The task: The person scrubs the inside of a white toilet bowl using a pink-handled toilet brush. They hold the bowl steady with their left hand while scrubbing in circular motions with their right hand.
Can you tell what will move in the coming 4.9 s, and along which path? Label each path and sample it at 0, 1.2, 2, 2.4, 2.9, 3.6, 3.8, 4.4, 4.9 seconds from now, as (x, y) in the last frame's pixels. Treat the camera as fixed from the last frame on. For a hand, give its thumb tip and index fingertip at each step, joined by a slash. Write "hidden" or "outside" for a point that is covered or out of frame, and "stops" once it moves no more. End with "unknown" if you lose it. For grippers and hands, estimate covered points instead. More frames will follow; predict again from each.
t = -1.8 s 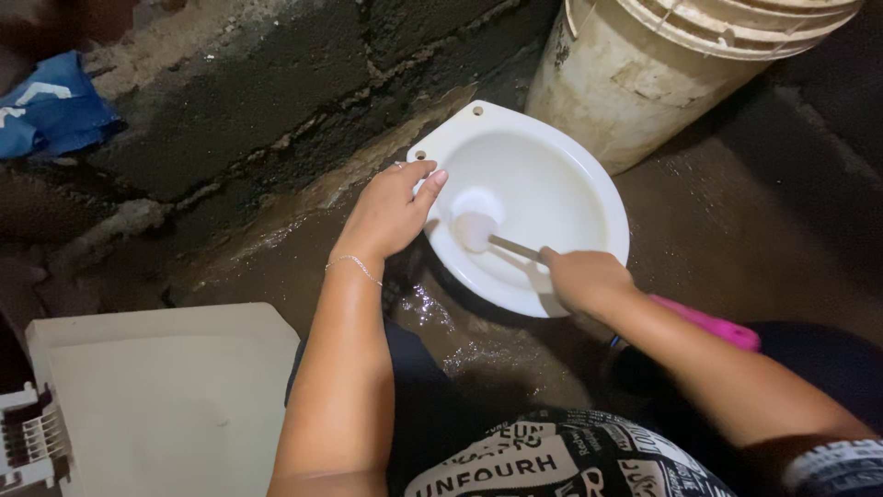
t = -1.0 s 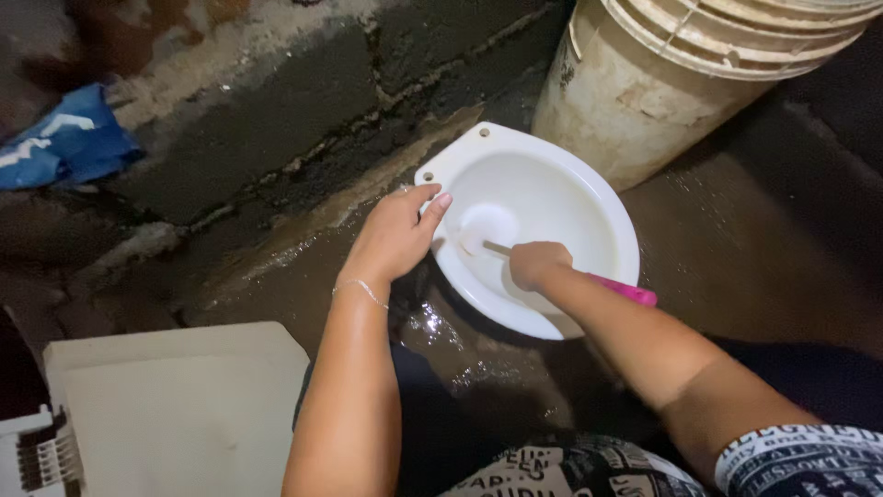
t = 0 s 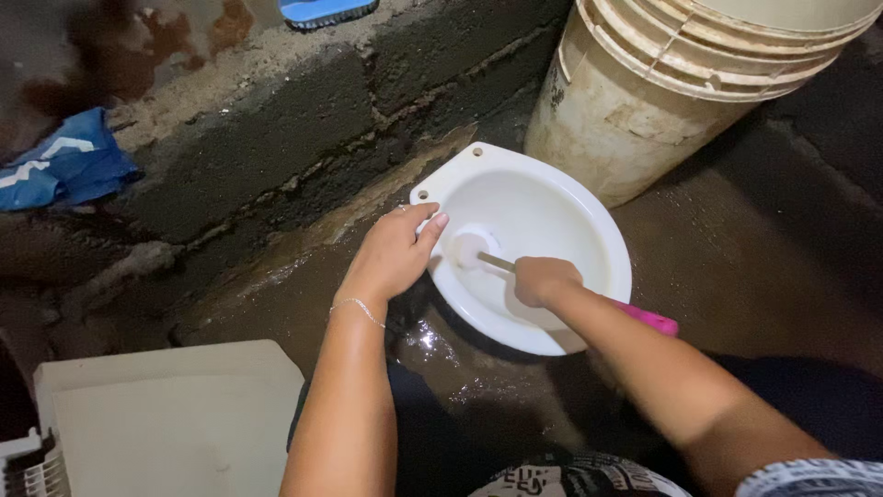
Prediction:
pink-handled toilet brush: (557, 283) (552, 284) (588, 288) (543, 279) (632, 335) (550, 287) (576, 298) (615, 324) (538, 276)
right hand: (530, 287)/(527, 282) (526, 280)/(524, 276) (556, 285)/(535, 270) (518, 279)/(519, 279) (603, 347)/(564, 298) (514, 274)/(525, 282) (539, 295)/(542, 283) (584, 331)/(558, 290) (511, 279)/(513, 262)

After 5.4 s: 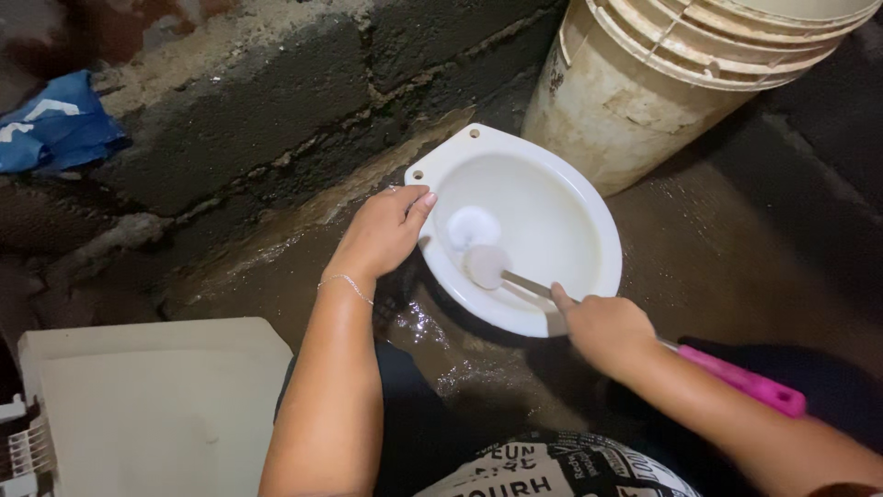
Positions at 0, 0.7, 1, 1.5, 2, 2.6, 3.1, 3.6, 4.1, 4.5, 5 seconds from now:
pink-handled toilet brush: (621, 324) (533, 260) (560, 279) (651, 344) (538, 267) (601, 309) (562, 281) (554, 276) (649, 342) (551, 281) (568, 285)
left hand: (429, 197)/(425, 192) (428, 196)/(422, 191) (427, 197)/(424, 192) (429, 197)/(425, 195) (432, 199)/(426, 194) (435, 200)/(431, 196) (445, 207)/(443, 202) (440, 206)/(435, 200) (442, 206)/(439, 200) (440, 205)/(433, 198) (437, 205)/(432, 198)
right hand: (585, 330)/(561, 284) (506, 264)/(507, 248) (521, 271)/(530, 266) (602, 346)/(579, 300) (506, 269)/(506, 247) (568, 313)/(548, 276) (524, 277)/(525, 260) (522, 275)/(521, 255) (601, 355)/(580, 298) (523, 279)/(516, 251) (546, 298)/(527, 258)

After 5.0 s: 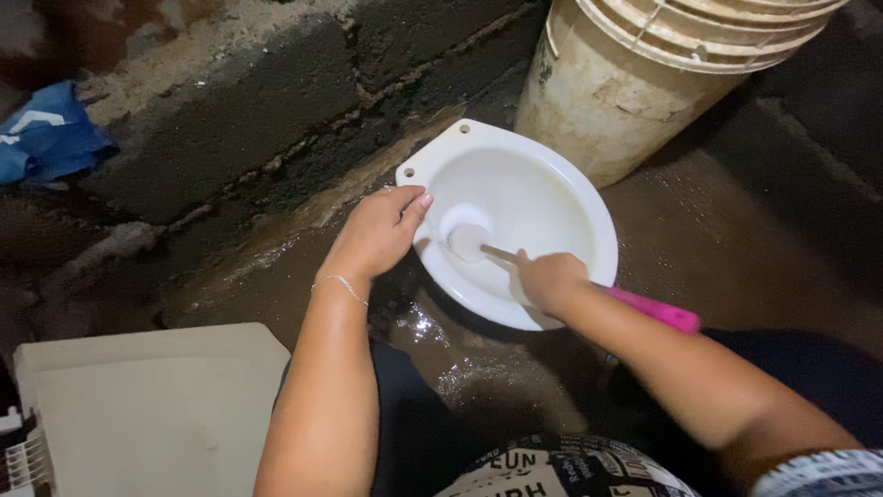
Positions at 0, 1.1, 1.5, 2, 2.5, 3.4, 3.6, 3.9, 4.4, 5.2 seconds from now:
pink-handled toilet brush: (566, 276) (524, 256) (612, 312) (567, 280) (553, 274) (531, 259) (541, 265) (611, 314) (560, 280) (599, 300)
right hand: (543, 290)/(524, 251) (503, 264)/(500, 239) (576, 312)/(550, 273) (525, 275)/(532, 266) (514, 265)/(520, 259) (505, 259)/(508, 256) (507, 261)/(514, 260) (573, 307)/(551, 277) (529, 277)/(518, 258) (569, 297)/(537, 265)

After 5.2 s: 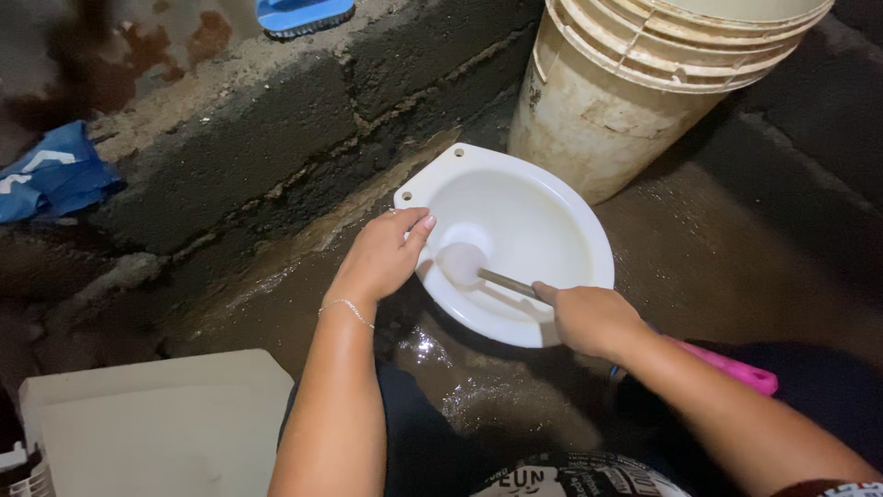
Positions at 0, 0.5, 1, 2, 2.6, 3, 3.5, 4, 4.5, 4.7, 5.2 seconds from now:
pink-handled toilet brush: (599, 316) (537, 273) (570, 273) (558, 265) (540, 268) (540, 269) (575, 264) (529, 271) (608, 294) (583, 286) (531, 278)
right hand: (569, 314)/(536, 283) (512, 273)/(509, 269) (537, 268)/(518, 259) (528, 264)/(513, 257) (514, 266)/(508, 262) (516, 266)/(511, 262) (540, 262)/(518, 246) (505, 271)/(504, 271) (562, 293)/(534, 273) (543, 285)/(523, 269) (508, 284)/(504, 277)

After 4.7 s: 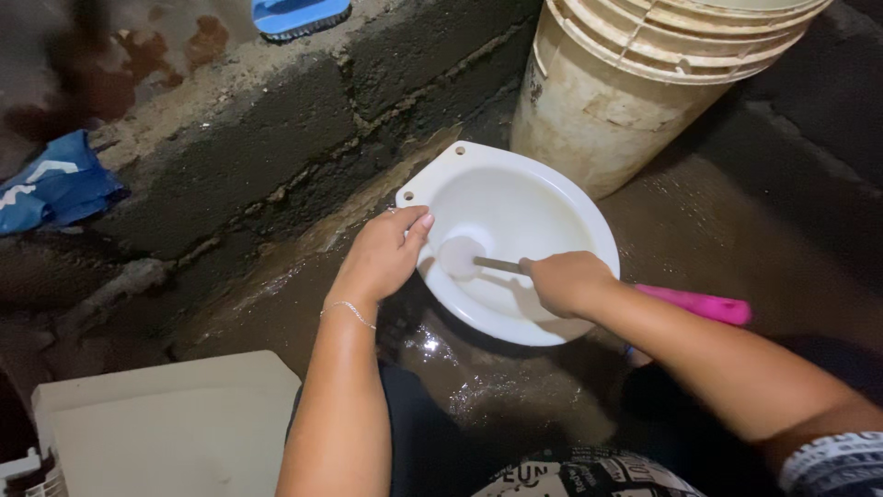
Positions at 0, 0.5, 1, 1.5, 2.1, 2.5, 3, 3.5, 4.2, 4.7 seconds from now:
pink-handled toilet brush: (585, 282) (534, 274) (635, 327) (535, 274) (611, 318) (587, 300) (528, 271) (633, 337) (523, 270) (621, 326)
right hand: (545, 282)/(525, 266) (510, 280)/(506, 273) (592, 327)/(563, 293) (506, 276)/(501, 256) (574, 318)/(547, 283) (550, 302)/(532, 270) (508, 280)/(498, 252) (593, 333)/(562, 294) (502, 280)/(493, 251) (581, 326)/(554, 289)

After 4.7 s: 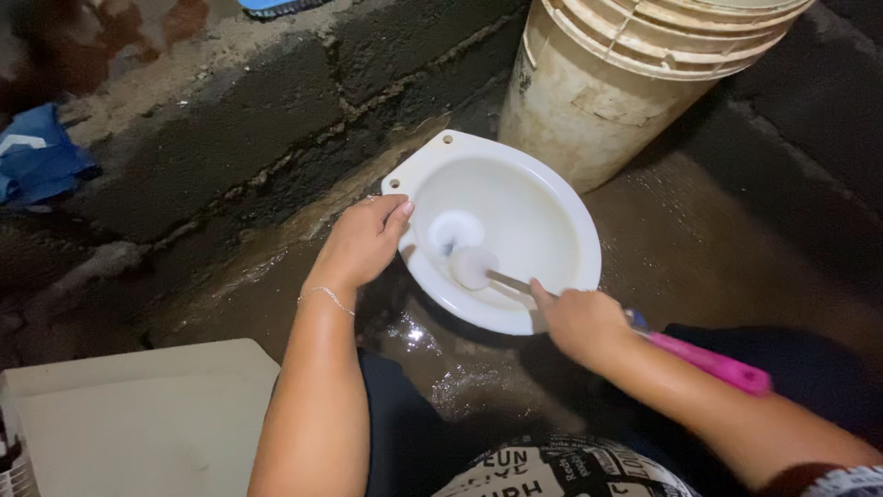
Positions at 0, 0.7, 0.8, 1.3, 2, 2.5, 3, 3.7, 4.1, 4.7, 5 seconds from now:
pink-handled toilet brush: (602, 318) (515, 260) (514, 257) (627, 303) (527, 257) (635, 288) (562, 261) (576, 301) (571, 292) (509, 264) (559, 287)
right hand: (563, 317)/(538, 281) (496, 270)/(478, 239) (494, 267)/(476, 237) (582, 306)/(557, 268) (507, 265)/(494, 234) (573, 282)/(563, 261) (535, 268)/(518, 238) (539, 302)/(520, 269) (535, 293)/(520, 259) (486, 272)/(474, 259) (526, 289)/(522, 266)

